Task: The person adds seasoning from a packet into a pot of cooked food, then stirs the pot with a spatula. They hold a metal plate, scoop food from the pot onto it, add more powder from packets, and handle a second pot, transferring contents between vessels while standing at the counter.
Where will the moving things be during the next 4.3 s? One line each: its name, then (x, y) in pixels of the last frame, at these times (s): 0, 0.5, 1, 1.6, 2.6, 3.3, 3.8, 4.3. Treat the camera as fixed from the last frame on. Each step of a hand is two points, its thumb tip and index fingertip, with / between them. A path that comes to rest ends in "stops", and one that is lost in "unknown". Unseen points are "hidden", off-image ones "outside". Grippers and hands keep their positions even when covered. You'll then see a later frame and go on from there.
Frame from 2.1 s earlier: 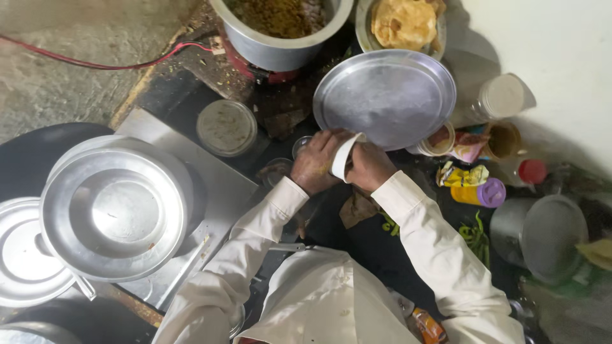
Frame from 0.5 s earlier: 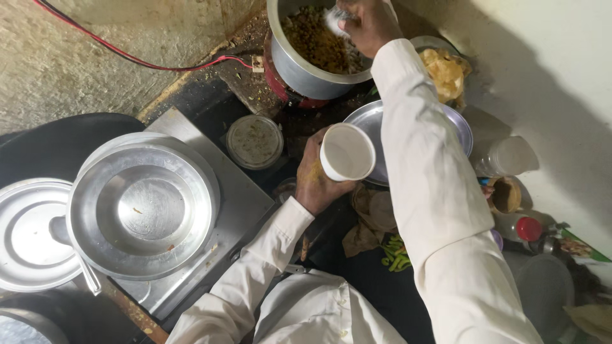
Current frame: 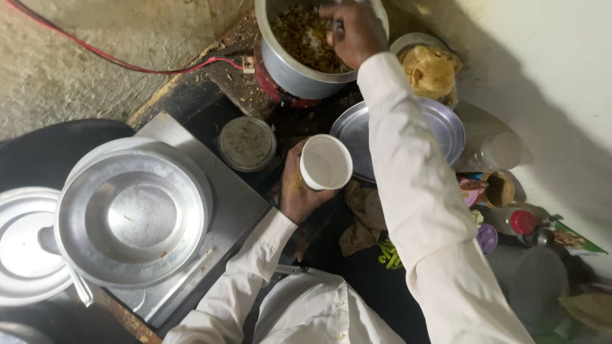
white plastic cup: (325, 162) (382, 159) (450, 191) (488, 216) (520, 233) (526, 235) (486, 242) (526, 235)
small translucent cup lid: (376, 207) (376, 207) (382, 207) (408, 211) (408, 220) (417, 223) (454, 235) (462, 234)
left hand: (341, 183)/(312, 142) (351, 191)/(325, 149) (373, 202)/(367, 175) (392, 234)/(407, 185) (407, 257)/(422, 202) (401, 247)/(422, 213) (414, 193)/(417, 160) (396, 196)/(399, 169)

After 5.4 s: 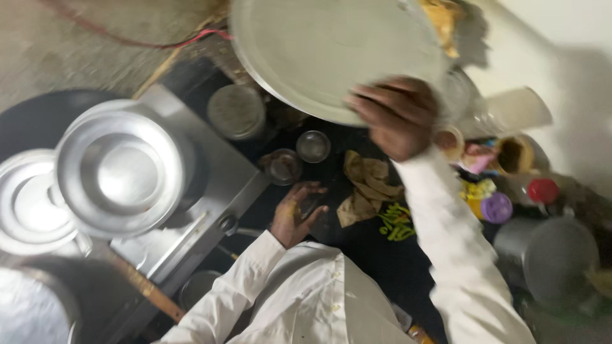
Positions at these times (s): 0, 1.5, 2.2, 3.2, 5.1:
large round metal plate: (339, 43) (310, 7) (356, 52) (335, 154) (343, 173)
round clear plastic container lid: (459, 94) (466, 126) (393, 202) hidden hidden
left hand: (310, 194)/(315, 183) (285, 68)/(282, 67) (317, 117)/(309, 111) (277, 204)/(274, 195) (279, 208)/(282, 199)
right hand: (373, 110)/(368, 107) (461, 159)/(465, 153) (424, 194)/(428, 186) (436, 98)/(441, 91) (460, 77)/(458, 73)

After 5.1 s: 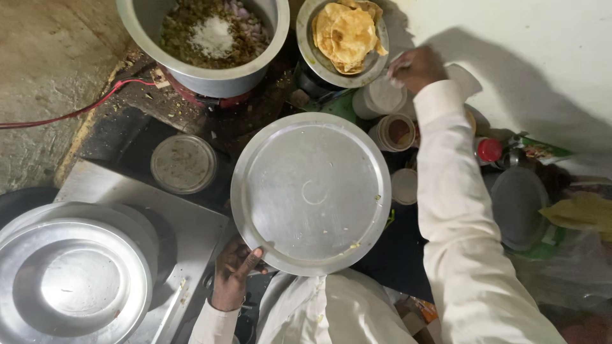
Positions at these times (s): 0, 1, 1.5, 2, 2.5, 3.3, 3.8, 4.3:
large round metal plate: (311, 193) (315, 197) (297, 205) (320, 209) (390, 150) (409, 197) (404, 183) (378, 84)
left hand: (259, 250)/(259, 238) (262, 255)/(261, 247) (248, 268)/(246, 253) (272, 276)/(268, 270) (337, 220)/(330, 207) (359, 257)/(352, 254) (359, 247)/(352, 242) (340, 222)/(330, 197)

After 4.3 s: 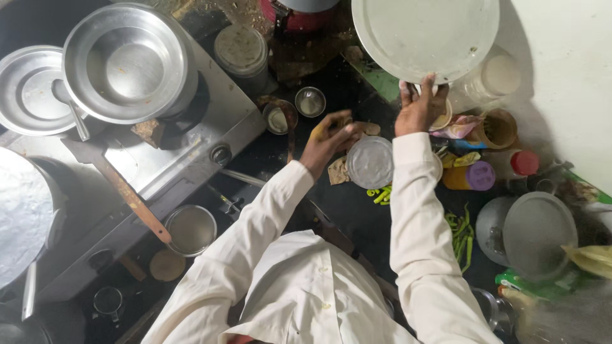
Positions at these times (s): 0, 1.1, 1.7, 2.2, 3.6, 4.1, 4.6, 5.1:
large round metal plate: (426, 19) (462, 47) (459, 37) (422, 13) (417, 23) (407, 59) (443, 12) (389, 40)
left hand: (348, 128)/(347, 113) (378, 24)/(363, 17) (397, 4)/outside (373, 6)/(377, 2) (343, 83)/(353, 77) (170, 211)/(135, 209) (219, 217)/(199, 205) (372, 85)/(370, 74)
right hand: (433, 73)/(442, 68) (462, 122)/(468, 114) (460, 106)/(474, 100) (422, 74)/(434, 69) (411, 87)/(409, 81) (425, 81)/(420, 77) (429, 91)/(428, 85) (393, 114)/(392, 102)

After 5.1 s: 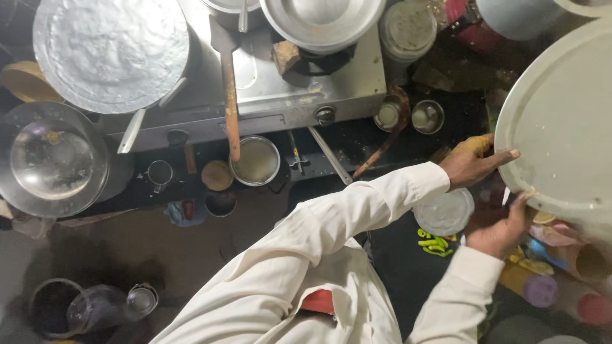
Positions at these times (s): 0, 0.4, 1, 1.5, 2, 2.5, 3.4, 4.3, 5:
large round metal plate: (579, 124) (541, 121) (506, 140) (518, 118) (541, 123) (546, 121) (541, 129) (543, 131) (546, 135)
wooden-handled metal spatula: (229, 91) (229, 91) (262, 112) outside outside outside outside outside outside
left hand: (521, 155)/(520, 141) (471, 142)/(476, 137) (428, 153)/(432, 148) (436, 130)/(440, 132) (462, 120)/(462, 129) (466, 117)/(467, 126) (460, 118)/(461, 126) (465, 119)/(464, 128) (468, 120)/(469, 128)
right hand: (523, 196)/(526, 183) (339, 150)/(329, 133) (294, 148)/(278, 141) outside outside outside outside outside outside

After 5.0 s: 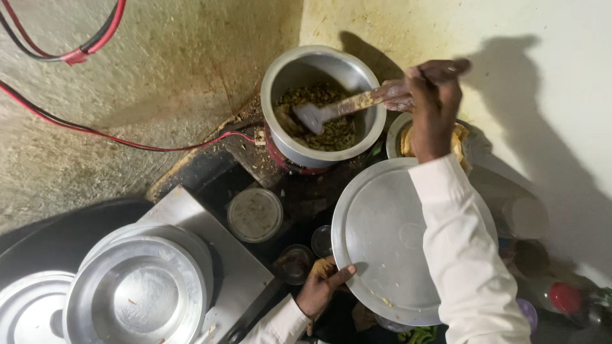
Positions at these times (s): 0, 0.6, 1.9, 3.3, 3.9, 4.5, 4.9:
large round metal plate: (414, 241) (441, 205) (445, 217) (440, 226) (438, 230) (435, 234) (429, 232)
wooden-handled metal spatula: (378, 96) (352, 95) (352, 68) (375, 96) (352, 107) (332, 105) (336, 106)
left hand: (353, 268)/(359, 264) (371, 247)/(377, 241) (372, 249)/(379, 244) (369, 256)/(376, 254) (369, 259)/(376, 258) (366, 262)/(373, 259) (362, 260)/(369, 256)
right hand: (406, 79)/(405, 82) (372, 79)/(371, 79) (355, 70)/(354, 69) (392, 83)/(389, 83) (370, 92)/(374, 90) (350, 86)/(351, 86) (358, 87)/(359, 86)

